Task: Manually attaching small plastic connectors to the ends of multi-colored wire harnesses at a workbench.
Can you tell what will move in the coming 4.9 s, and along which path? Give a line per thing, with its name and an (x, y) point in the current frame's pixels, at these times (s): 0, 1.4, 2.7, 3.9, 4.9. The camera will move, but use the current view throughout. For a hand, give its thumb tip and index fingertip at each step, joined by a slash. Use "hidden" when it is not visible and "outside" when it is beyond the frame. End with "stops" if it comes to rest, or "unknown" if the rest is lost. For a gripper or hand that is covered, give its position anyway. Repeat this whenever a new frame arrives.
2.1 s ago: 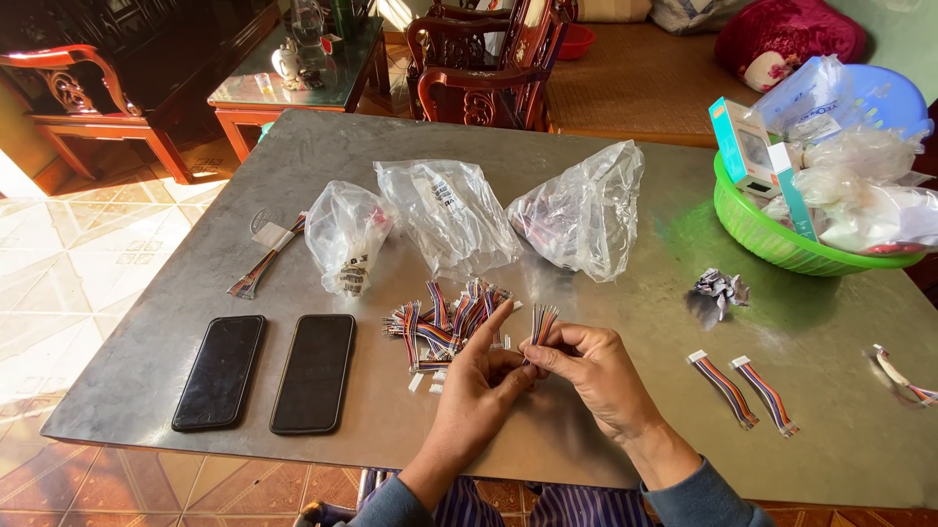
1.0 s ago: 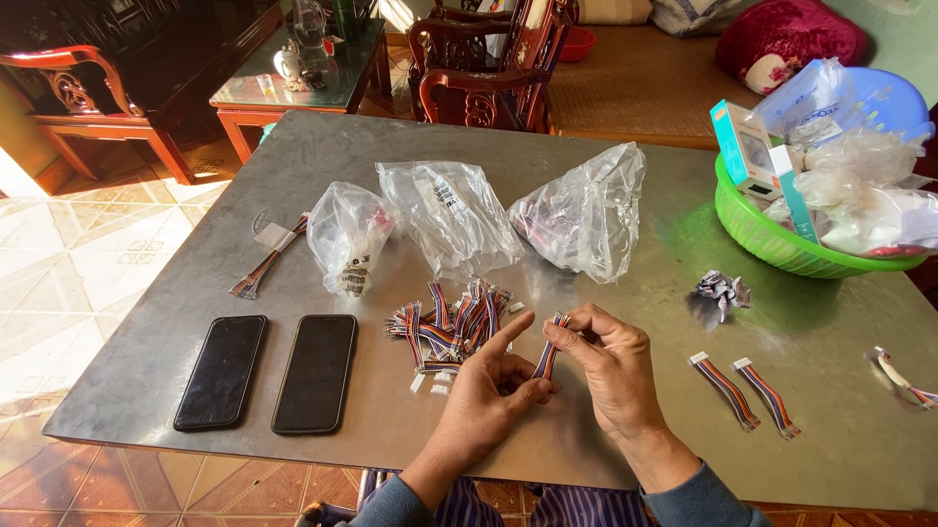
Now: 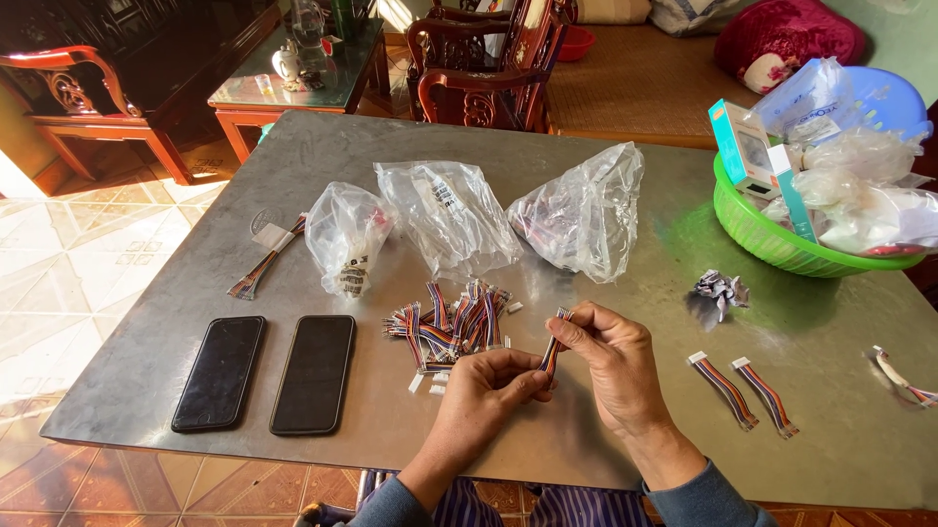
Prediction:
multi-colored wire harness: (553, 348) (531, 333) (549, 348) (523, 331) (527, 334)
left hand: (548, 377)/(550, 372) (533, 357)/(538, 367) (550, 379)/(553, 389) (526, 353)/(525, 365) (530, 363)/(531, 367)
right hand: (551, 327)/(557, 338) (522, 355)/(525, 363) (546, 332)/(551, 331) (530, 350)/(527, 354) (526, 347)/(524, 347)

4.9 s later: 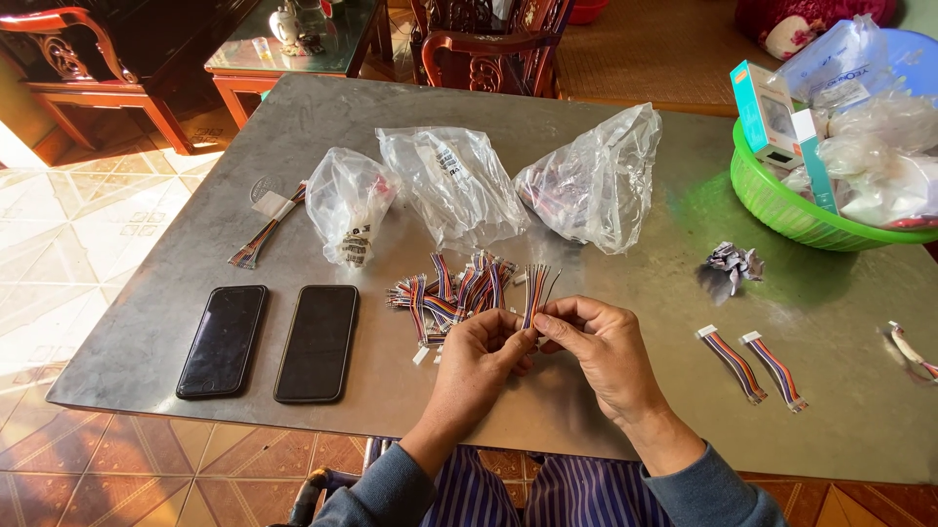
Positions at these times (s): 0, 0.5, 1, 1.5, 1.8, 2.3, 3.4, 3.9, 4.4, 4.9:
right hand: (531, 318)/(529, 319) (534, 318)/(536, 323) (542, 313)/(530, 320) (538, 321)/(534, 332) (537, 318)/(534, 328) (541, 317)/(546, 335) (533, 323)/(531, 324) (536, 322)/(538, 333) (539, 322)/(541, 335) (533, 323)/(532, 332)

